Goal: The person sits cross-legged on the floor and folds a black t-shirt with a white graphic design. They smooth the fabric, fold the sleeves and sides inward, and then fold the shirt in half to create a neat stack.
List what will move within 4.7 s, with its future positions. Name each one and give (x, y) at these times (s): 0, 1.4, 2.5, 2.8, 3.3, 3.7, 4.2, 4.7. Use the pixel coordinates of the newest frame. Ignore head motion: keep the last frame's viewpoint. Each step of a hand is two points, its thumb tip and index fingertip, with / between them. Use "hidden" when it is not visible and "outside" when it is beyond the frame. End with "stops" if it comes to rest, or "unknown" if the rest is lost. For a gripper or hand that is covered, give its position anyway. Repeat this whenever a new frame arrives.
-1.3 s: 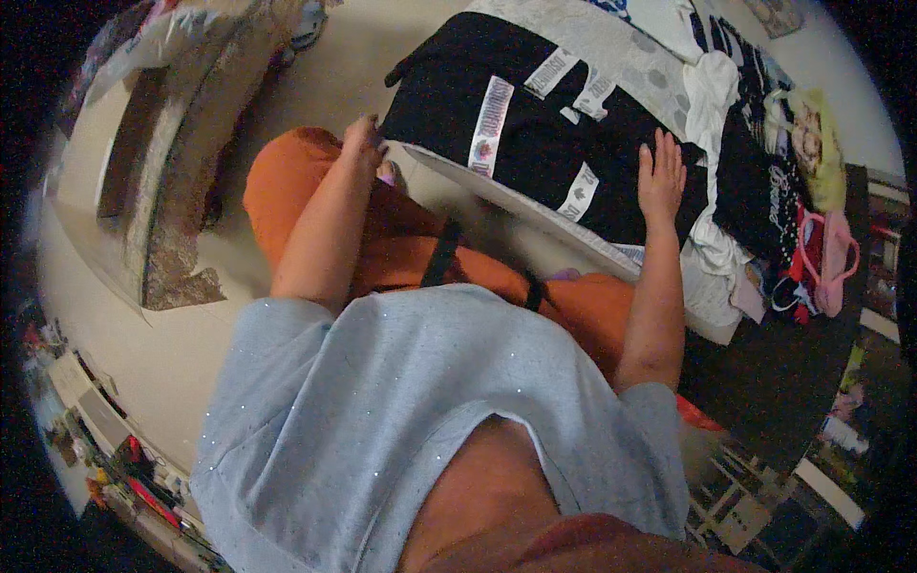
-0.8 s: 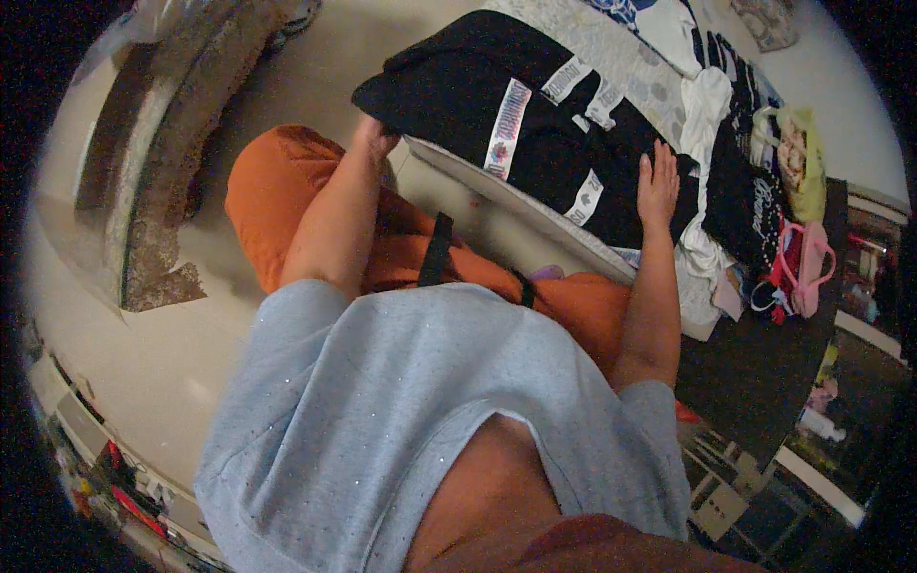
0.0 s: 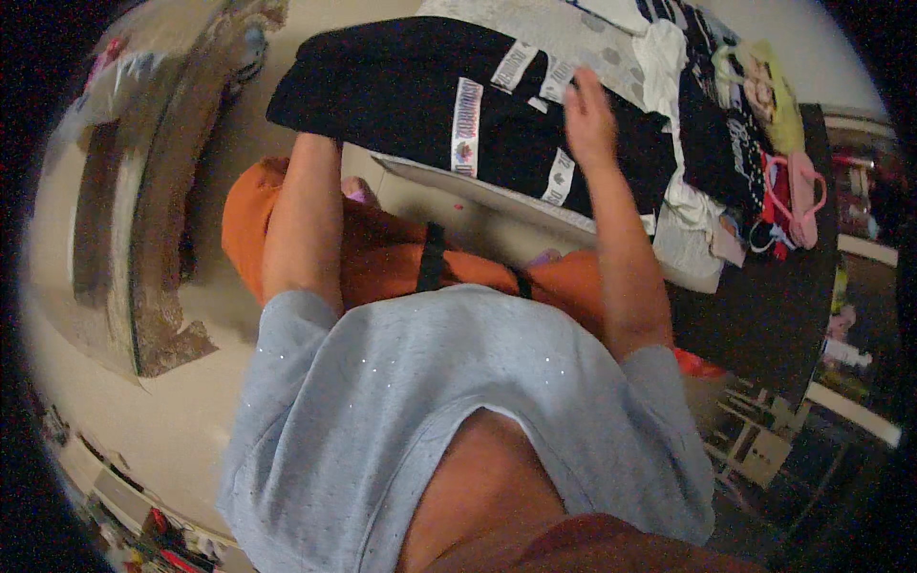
black t-shirt with white logo stripes: (494, 115) (602, 137) (535, 112) (546, 107) (547, 121) (549, 126) (547, 127) (541, 123)
left hand: (353, 47)/(360, 38) (575, 222)/(592, 212) (516, 87)/(519, 52) (511, 96)/(515, 64) (521, 98)/(526, 68) (519, 105)/(524, 77) (509, 108)/(514, 82) (500, 129)/(504, 105)
right hand: (568, 92)/(579, 70) (657, 124)/(635, 96) (599, 119)/(598, 109) (624, 111)/(622, 101) (616, 140)/(618, 127) (621, 151)/(625, 135) (608, 166)/(621, 151) (629, 129)/(632, 135)

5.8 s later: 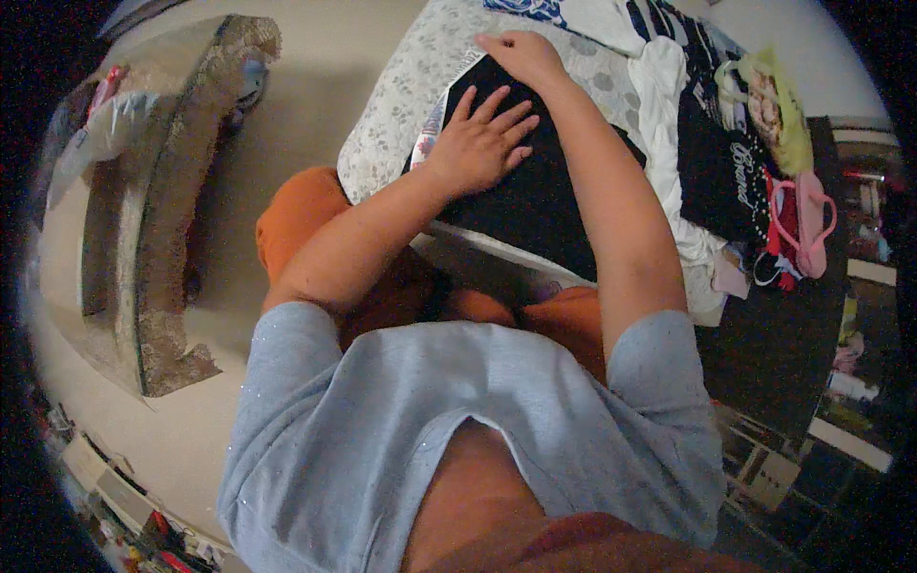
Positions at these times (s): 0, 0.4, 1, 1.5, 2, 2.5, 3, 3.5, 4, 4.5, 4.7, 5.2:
black t-shirt with white logo stripes: (530, 175) (512, 164) (528, 175) (523, 171) (530, 172) (522, 162) (557, 196) (600, 24) (526, 113) (523, 126) (516, 121) (511, 120)
left hand: (525, 150)/(534, 118) (539, 194)/(551, 160) (496, 103)/(500, 73) (485, 70)/(479, 58) (521, 127)/(530, 95) (438, 125)/(408, 93) (515, 192)/(520, 131) outside (449, 195)/(487, 176) (427, 192)/(454, 165) (431, 114)/(436, 97) (442, 52)/(450, 66)
right hand: (480, 47)/(495, 52) (456, 59)/(469, 52) (504, 104)/(518, 80) (621, 140)/(631, 138) (551, 134)/(566, 110) (595, 149)/(622, 134) (492, 76)/(521, 38) (746, 9)/(760, 4) (588, 178)/(609, 170) (592, 202)/(599, 195) (593, 157)/(598, 158) (586, 71)/(584, 70)

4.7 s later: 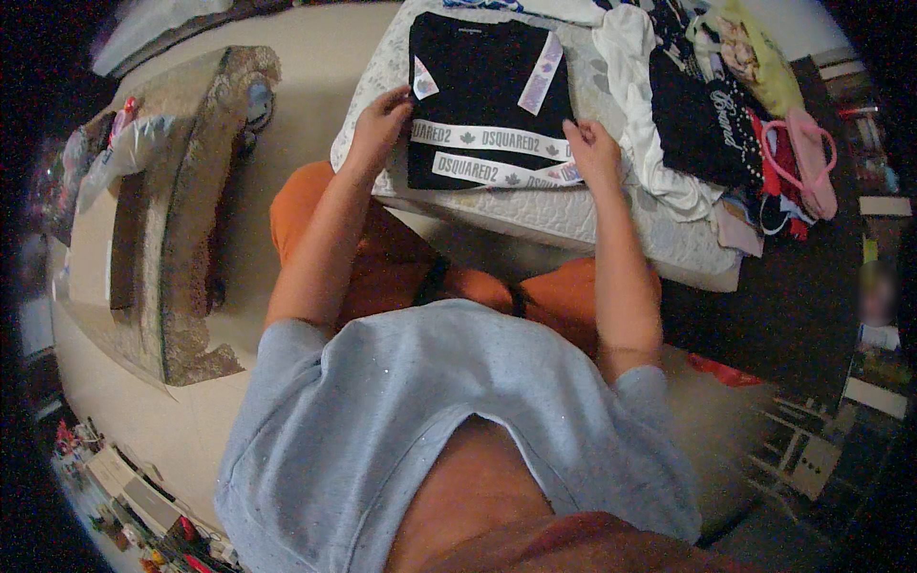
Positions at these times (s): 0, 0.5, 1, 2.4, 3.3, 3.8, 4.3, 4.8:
left hand: (408, 104)/(412, 90) (415, 52)/(426, 63) (422, 48)/(428, 56) (423, 34)/(401, 19) (418, 148)/(399, 117) (533, 110)/(545, 87) (537, 51)/(544, 30) (464, 111)/(461, 76)
right hand: (568, 123)/(576, 125) (551, 47)/(552, 48) (550, 55)/(548, 52) (509, 46)/(517, 28) (537, 138)/(550, 109) (468, 167)/(476, 133) (462, 170)/(472, 127) (515, 132)/(531, 104)

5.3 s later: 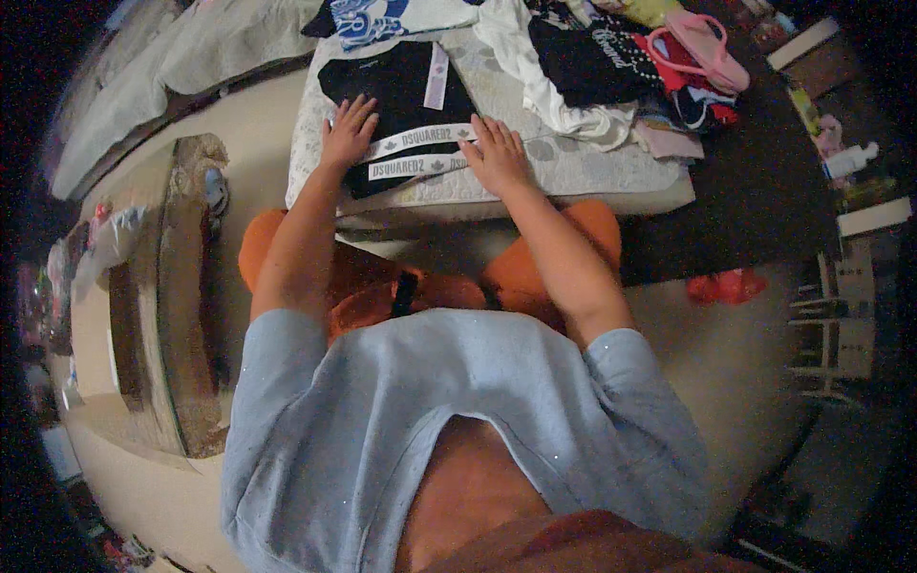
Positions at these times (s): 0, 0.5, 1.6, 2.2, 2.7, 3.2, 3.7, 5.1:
black t-shirt with white logo stripes: (404, 115) (406, 117) (406, 121) (410, 130) (408, 108) (414, 102) (392, 114) (381, 107)
black shirt with pearls and script lettering: (595, 60) (595, 60) (595, 60) (595, 60) (595, 60) (595, 60) (595, 60) (449, 116)
left hand: (377, 119)/(372, 100) (353, 129)/(347, 109) (350, 107)/(345, 101) (364, 98)/(349, 93) (312, 110)/(311, 107) (353, 125)/(304, 110) (318, 128)/(310, 108) (370, 127)/(409, 128)
right hand: (464, 145)/(479, 117) (646, 72)/(670, 84) (453, 90)/(458, 94) (458, 65)/(457, 72) (487, 67)/(489, 67) (489, 77)/(488, 73) (524, 82)/(532, 68) (537, 78)/(539, 77)

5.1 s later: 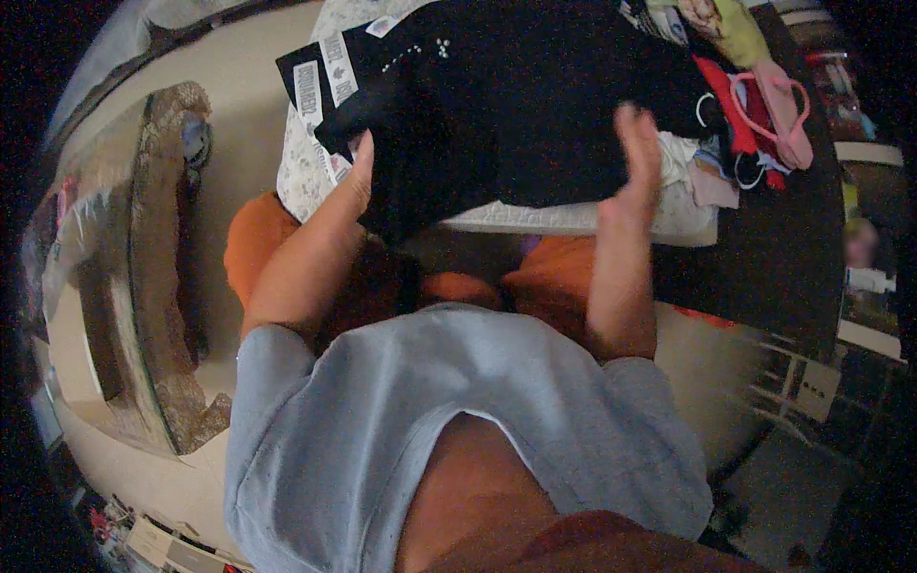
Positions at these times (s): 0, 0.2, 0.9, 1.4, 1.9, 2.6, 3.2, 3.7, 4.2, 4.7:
black t-shirt with white logo stripes: (347, 72) (347, 72) (347, 72) (347, 72) (347, 72) (347, 72) (347, 72) (347, 72) (410, 57) outside
black shirt with pearls and script lettering: (494, 112) (515, 122) (471, 117) (458, 126) (489, 133) (630, 204) (587, 275) (564, 283) stops
left hand: (391, 107)/(440, 113) (359, 92)/(405, 95) (331, 76)/(330, 68) (322, 102)/(319, 93) (323, 114)/(322, 96) (645, 188)/(622, 129) (488, 267)/(497, 244) (304, 118)/(290, 102) (342, 103)/(336, 83) outside
right hand: (628, 112)/(623, 103) (692, 143)/(682, 127) (627, 138)/(633, 117) (470, 135)/(500, 91) (663, 115)/(656, 97) (737, 237)/(732, 185) (510, 313)/(512, 273) (551, 91)/(557, 82) (506, 66)/(508, 50) outside

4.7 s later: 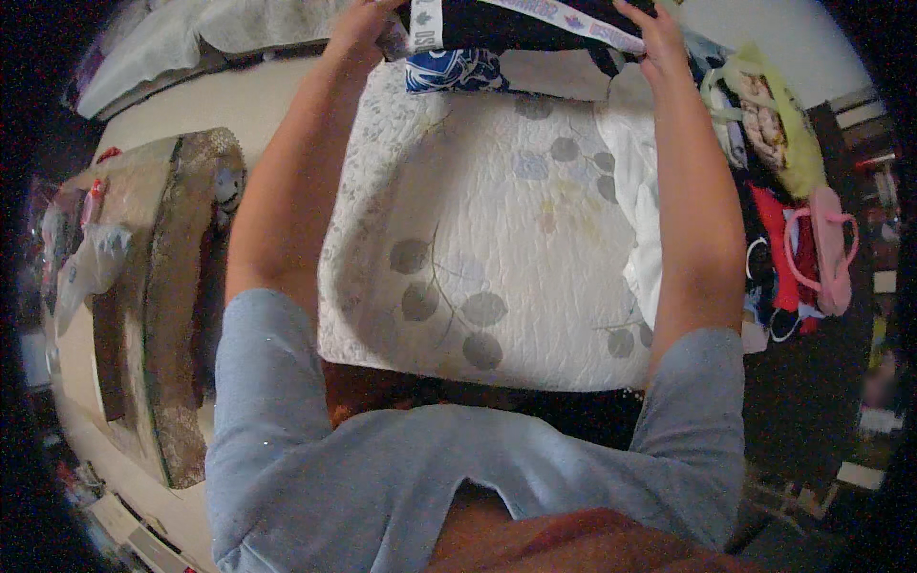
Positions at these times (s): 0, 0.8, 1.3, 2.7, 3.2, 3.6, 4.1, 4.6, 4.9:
black t-shirt with white logo stripes: (516, 20) (514, 50) (504, 47) (481, 109) (481, 109) (481, 109) (481, 109) (481, 109) hidden
black shirt with pearls and script lettering: (566, 413) (566, 413) (566, 413) (566, 413) (567, 430) (572, 433) (700, 447) (663, 372) (339, 271)
left hand: outside (428, 56)/(420, 29) (425, 71)/(409, 49) (481, 386)/(493, 362) (537, 444)/(527, 411) (560, 421)/(561, 400) unknown
right hand: outside (594, 64)/(609, 58) (596, 72)/(613, 61) (585, 429)/(600, 396) (651, 458)/(655, 455) (630, 473)/(639, 446) unknown

